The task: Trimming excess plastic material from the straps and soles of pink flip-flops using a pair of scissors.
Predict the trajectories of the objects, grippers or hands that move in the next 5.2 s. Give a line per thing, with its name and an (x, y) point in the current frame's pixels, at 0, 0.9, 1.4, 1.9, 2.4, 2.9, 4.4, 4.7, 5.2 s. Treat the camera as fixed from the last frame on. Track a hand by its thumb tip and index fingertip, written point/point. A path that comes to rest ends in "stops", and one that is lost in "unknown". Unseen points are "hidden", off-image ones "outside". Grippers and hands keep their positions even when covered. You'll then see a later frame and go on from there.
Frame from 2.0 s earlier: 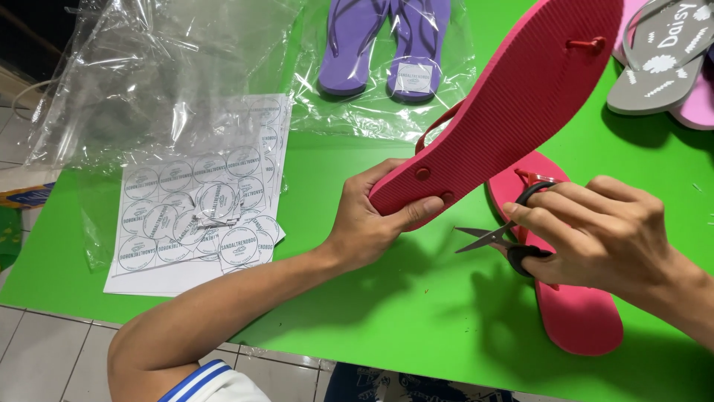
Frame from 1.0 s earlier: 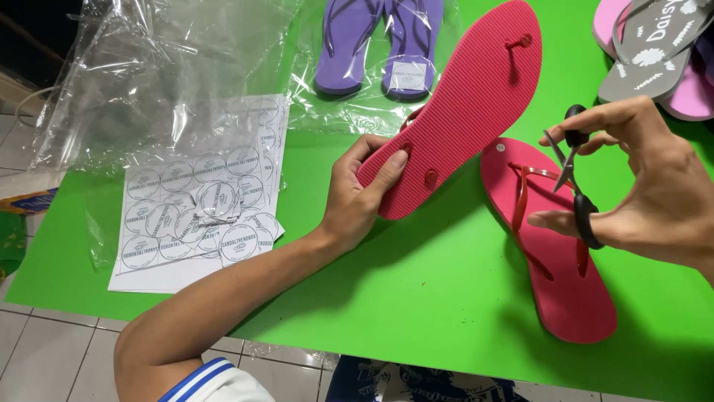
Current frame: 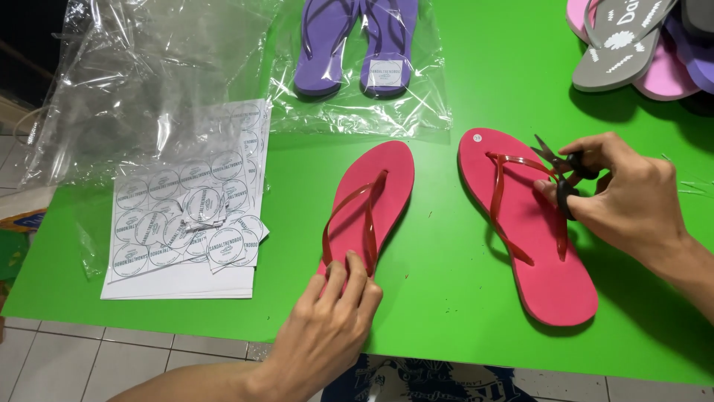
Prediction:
pink flip-flop with red straps: (364, 229) (374, 241) (380, 235) stops
pink flip-flop with red straps and size sticker: (528, 227) (528, 227) (534, 204) (507, 231) (488, 239) (478, 258) (478, 287) (475, 270) (472, 253)
black-handled scissors: (562, 172) (560, 174) (619, 204) (568, 227) (559, 245) (585, 214) (576, 230) (571, 225) (577, 213)
left hand: (360, 298)/(360, 282) (379, 193)/(390, 170) (487, 198)/(483, 126) (507, 178)/(510, 172) (510, 186)/(505, 187) (513, 215)/(509, 214) (514, 242)/(518, 247) (512, 222)/(512, 228) (509, 207)/(508, 206)
right hand: (540, 191)/(568, 151) (544, 182)/(562, 155) (572, 190)/(630, 168) (528, 253)/(553, 198) (531, 280)/(543, 213) (581, 244)/(600, 206) (604, 218)/(583, 206) (595, 228)/(591, 218) (561, 235)/(586, 211)

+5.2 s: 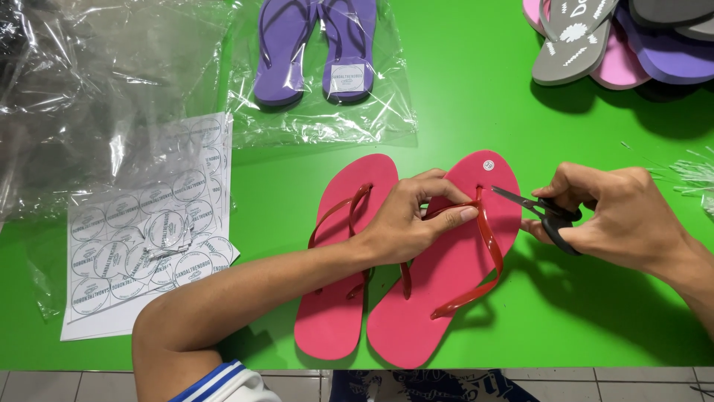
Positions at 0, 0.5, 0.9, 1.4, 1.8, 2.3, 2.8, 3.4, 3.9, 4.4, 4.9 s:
pink flip-flop with red straps and size sticker: (443, 259) (446, 266) (451, 240) (477, 232) (490, 214) (447, 201) (458, 200) (455, 241) (456, 265) (452, 265) (451, 270)
black-handled scissors: (542, 210) (552, 168) (534, 188) (555, 168) (586, 153) (537, 200) (537, 179) (531, 210) (522, 190) (543, 163) (512, 190)
left hand: (474, 212)/(473, 209) (478, 219)/(477, 217) (453, 177)/(464, 185) (457, 181)/(461, 181) (488, 227)/(471, 153) (436, 191)/(464, 202) (420, 197)/(439, 200) (462, 173)/(475, 164) (471, 195)/(472, 183) (470, 197)/(472, 182) (468, 196)/(460, 187)
right hand: (529, 232)/(550, 207) (523, 190)/(553, 167) (506, 208)/(523, 185) (518, 187)/(538, 160) (539, 163)/(568, 140) (503, 228)/(516, 186) (495, 202)/(515, 168) (497, 237)/(515, 206) (487, 203)/(520, 165) (498, 185)/(522, 149) (480, 199)/(509, 165)

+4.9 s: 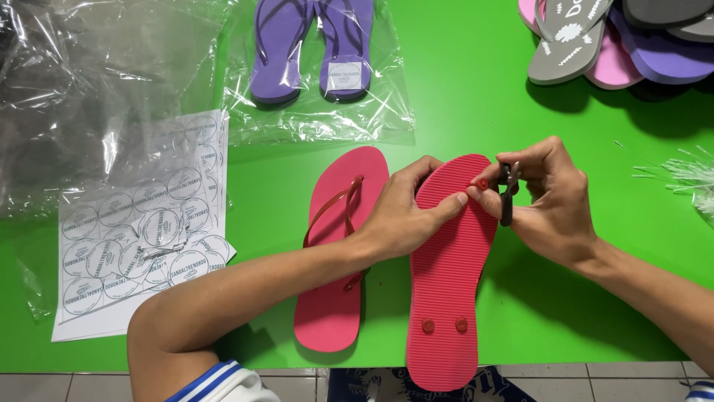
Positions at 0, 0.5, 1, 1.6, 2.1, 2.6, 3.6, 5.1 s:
pink flip-flop with red straps and size sticker: (448, 268) (441, 271) (429, 281) (430, 280) (425, 283) stops
black-handled scissors: (509, 189) (519, 184) (518, 192) (511, 188) (514, 201) (516, 201) (519, 211) (518, 211)
left hand: (466, 194)/(458, 186) (466, 193)/(473, 179) (466, 195)/(471, 192) (465, 193)/(476, 188) (463, 202)/(473, 195) (466, 207)/(478, 196) (472, 218)/(479, 203) (468, 219)/(476, 200)
right hand: (477, 197)/(506, 164) (484, 207)/(508, 163) (524, 189)/(538, 167) (523, 180)/(532, 173) (519, 207)/(525, 181) (529, 202)/(532, 183) (539, 208)/(539, 193) (544, 209)/(535, 195)

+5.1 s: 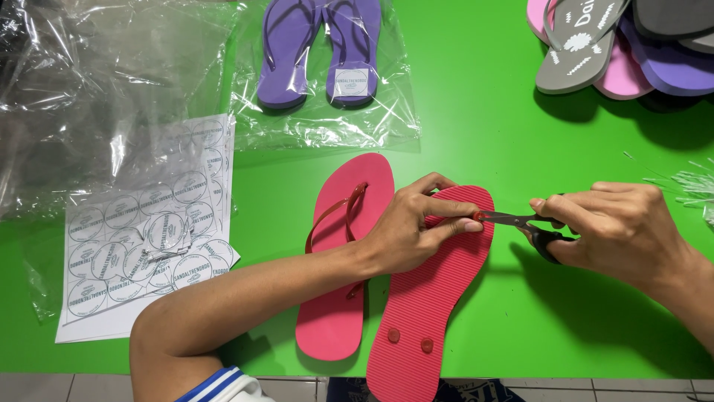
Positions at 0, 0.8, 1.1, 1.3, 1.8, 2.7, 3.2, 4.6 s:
left hand: (474, 231)/(482, 213) (473, 230)/(481, 216) (475, 237)/(488, 223) (474, 238)/(490, 228) (474, 238)/(489, 229) (476, 240)/(489, 230) (476, 239)/(487, 230) (481, 238)/(484, 221)
right hand: (550, 221)/(541, 207) (546, 221)/(537, 200) (544, 213)/(536, 201) (554, 214)/(536, 198) (542, 206)/(546, 212) (551, 223)/(535, 201) (543, 216)/(534, 209) (548, 228)/(543, 216)

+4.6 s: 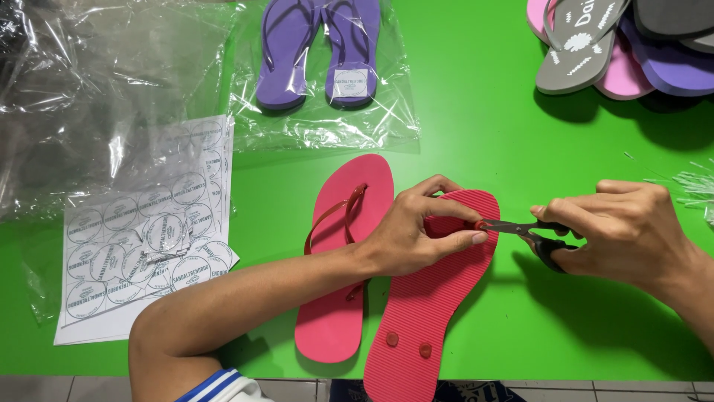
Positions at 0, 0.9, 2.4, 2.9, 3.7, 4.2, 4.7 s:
left hand: (481, 239)/(484, 222) (480, 235)/(486, 222) (475, 226)/(482, 217) stops

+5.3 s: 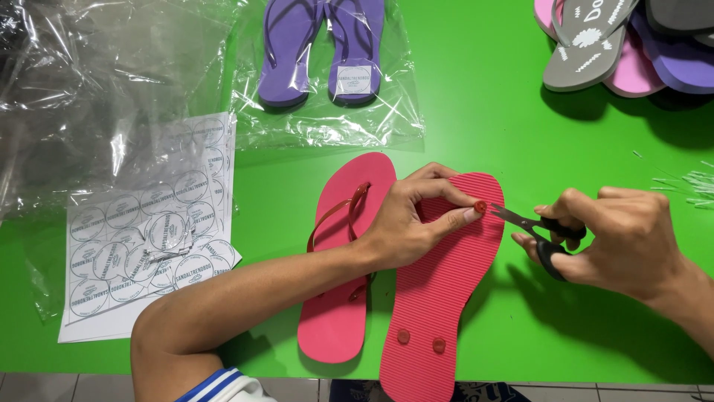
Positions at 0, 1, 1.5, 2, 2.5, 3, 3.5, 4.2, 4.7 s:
pink flip-flop with red straps and size sticker: (437, 286) (487, 191) (548, 200) (542, 195) (541, 186) stops
black-handled scissors: (533, 227) (518, 230) (553, 219) (525, 225) stops
left hand: (475, 217)/(476, 205) (429, 157)/(436, 138) (472, 213)/(481, 191) (475, 212)/(477, 198) (477, 214)/(479, 205) stops
right hand: (520, 242)/(553, 223) (502, 254)/(538, 211) (524, 241)/(546, 181) (514, 247)/(544, 217) (511, 243)/(542, 223) (519, 232)/(542, 223) (545, 226)/(544, 220) (519, 231)/(549, 232) (543, 225)/(546, 221)

